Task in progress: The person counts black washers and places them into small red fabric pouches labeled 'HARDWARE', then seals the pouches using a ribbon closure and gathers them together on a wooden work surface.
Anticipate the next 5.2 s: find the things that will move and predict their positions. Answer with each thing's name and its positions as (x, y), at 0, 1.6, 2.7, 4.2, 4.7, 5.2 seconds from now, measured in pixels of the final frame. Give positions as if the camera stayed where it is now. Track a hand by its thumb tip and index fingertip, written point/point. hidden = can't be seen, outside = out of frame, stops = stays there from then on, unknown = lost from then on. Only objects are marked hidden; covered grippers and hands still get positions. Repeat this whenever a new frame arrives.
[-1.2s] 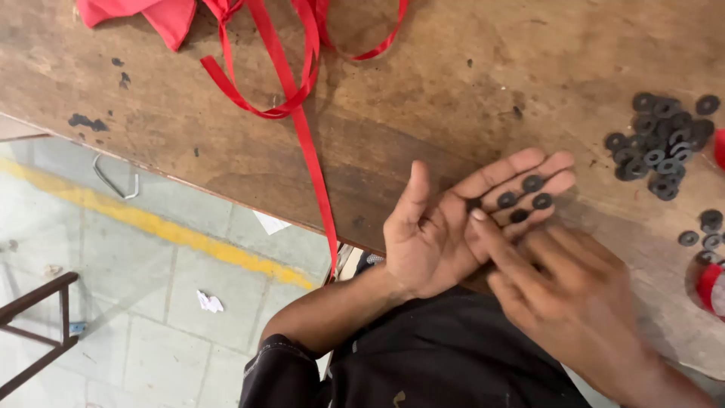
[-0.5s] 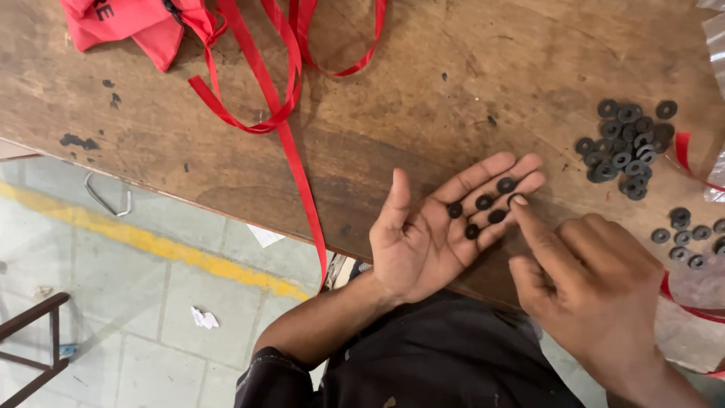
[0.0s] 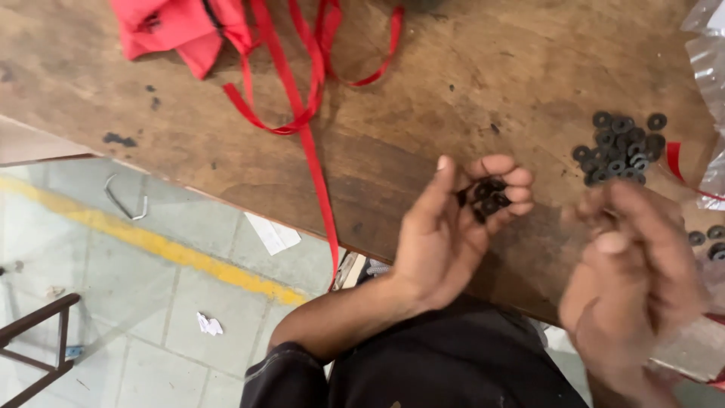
handful of black washers: (487, 196) (520, 199) hidden hidden hidden hidden
red HARDWARE pouch: hidden hidden (511, 198) (519, 175) (525, 179) (525, 179)
clear packet with white contents: hidden hidden hidden outside outside (666, 196)
right hand: (615, 237)/(614, 203) (566, 166)/(511, 154) (662, 137)/(499, 135) outside outside outside

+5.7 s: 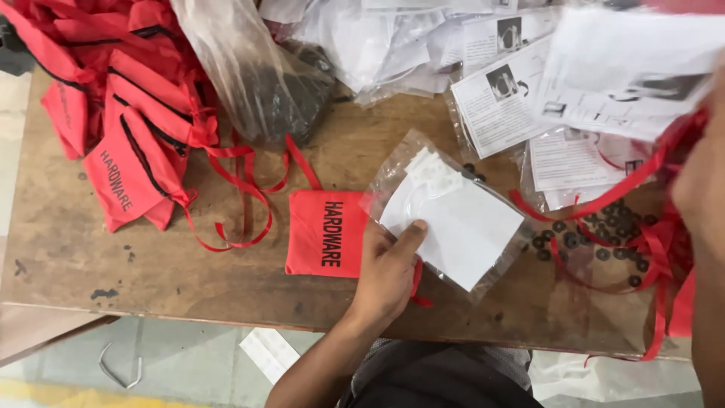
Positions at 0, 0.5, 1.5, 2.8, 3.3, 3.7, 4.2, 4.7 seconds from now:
red HARDWARE pouch: (349, 233) (349, 233) (349, 233) (360, 236) (353, 230) (355, 218) (361, 216) (362, 240)
clear packet with white contents: (451, 215) (466, 235) (467, 259) (463, 250) (410, 259) (421, 256) (428, 246) hidden
bagged instruction sheet: (629, 74) (461, 210) (467, 257) (464, 250) (410, 259) (421, 255) (428, 246) hidden
left hand: (421, 221)/(418, 193) (413, 212)/(445, 200) (413, 267)/(420, 273) (396, 240)/(381, 233) (383, 247)/(376, 248) (391, 254)/(384, 252) (404, 259)/(391, 257) (395, 258)/(390, 260)
right hand: (624, 98)/(627, 97) (495, 159)/(501, 149) (514, 260)/(501, 237) (478, 249)/(479, 221) (427, 259)/(412, 229) (412, 254)/(403, 225) (420, 263)/(427, 229) (412, 263)/(410, 249)

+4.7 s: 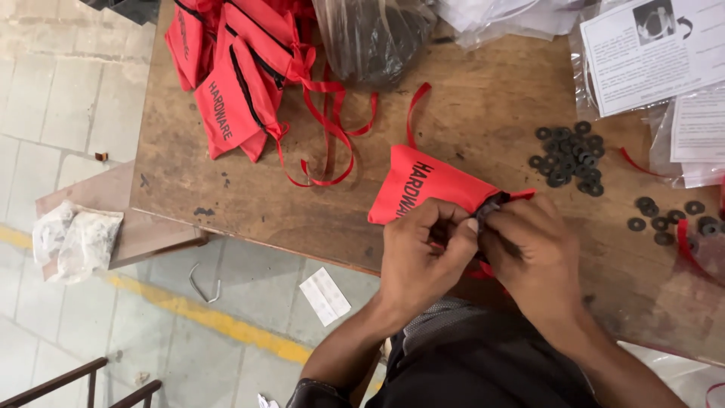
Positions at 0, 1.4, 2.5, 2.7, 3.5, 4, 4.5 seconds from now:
red HARDWARE pouch: (438, 195) (416, 195) (390, 198) (389, 199) (412, 233) outside outside
left hand: (469, 220)/(462, 222) (444, 229)/(417, 174) (427, 262)/(423, 239) (421, 266)/(417, 244) (416, 318)/(407, 288) (442, 306)/(442, 293) (566, 350)/(566, 335)
right hand: (483, 229)/(485, 213) (490, 230)/(480, 218) (440, 269)/(429, 251) (442, 256)/(440, 245) (477, 250)/(447, 215) outside outside

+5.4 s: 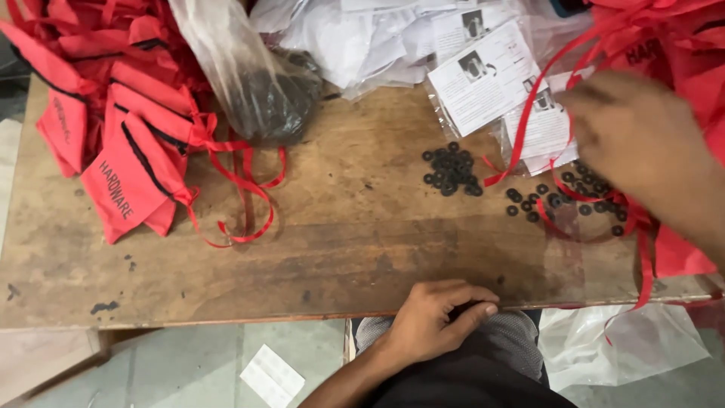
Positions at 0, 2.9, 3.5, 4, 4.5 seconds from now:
left hand: (490, 307)/(492, 298) (478, 237)/(471, 236) (469, 222)/(472, 213) (467, 239)/(473, 223) (466, 249)/(472, 233)
right hand: (584, 122)/(567, 95) outside outside outside outside

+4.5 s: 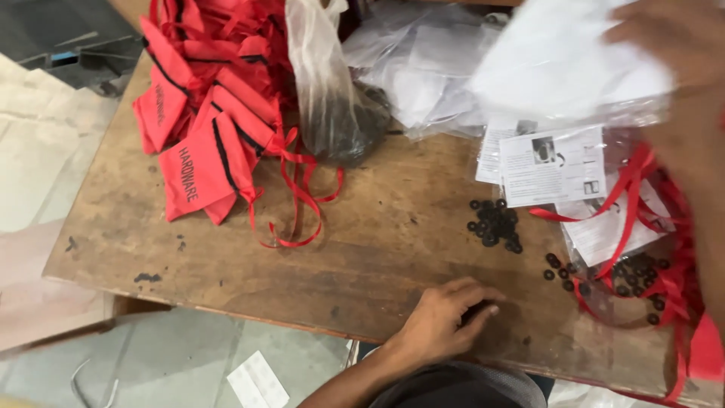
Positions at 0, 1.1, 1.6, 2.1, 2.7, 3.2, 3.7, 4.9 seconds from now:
bundle of white plastic packets: (572, 62) (502, 113) hidden hidden hidden hidden hidden hidden
black washer: hidden hidden (499, 258) (484, 262) (441, 282) stops
black washer: hidden hidden hidden hidden (477, 257) (446, 272) stops
black washer: hidden hidden hidden hidden hidden hidden (495, 259) (451, 277)
left hand: (491, 310)/(500, 296) (479, 308)/(485, 295) (403, 271)/(425, 248) (400, 267)/(431, 248) (392, 265)/(443, 260) (393, 268)/(446, 264) (390, 266)/(446, 261) (383, 267)/(444, 259)
right hand: (647, 91)/(626, 67) (543, 230)/(518, 213) (503, 257)/(493, 240) (490, 276)/(485, 257) (486, 269)/(477, 249) (469, 297)/(459, 268) (501, 264)/(497, 250) (508, 258)/(505, 252)

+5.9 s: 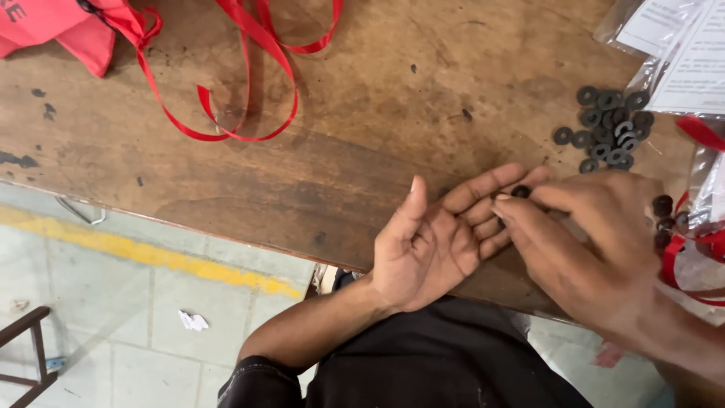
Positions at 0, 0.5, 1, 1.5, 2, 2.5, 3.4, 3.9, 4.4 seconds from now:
black washer: hidden hidden (578, 142) (593, 151) (532, 196) (479, 235) (476, 237) (478, 238) (483, 241)
black washer: (563, 136) (563, 136) (563, 136) (563, 136) (563, 136) (563, 136) (566, 138) (534, 211) (462, 225)
left hand: (415, 176)/(519, 169) (414, 172)/(521, 169) (411, 171)/(522, 170) (410, 172)/(521, 168) (409, 171)/(520, 166) stops
right hand: (505, 223)/(505, 207) (631, 209)/(631, 193) (636, 188)/(636, 170) (603, 168)/(605, 142) (599, 177)/(599, 161) (504, 267)/(482, 245) (573, 157)/(578, 132) (547, 221)/(552, 199) (567, 233)/(550, 202)

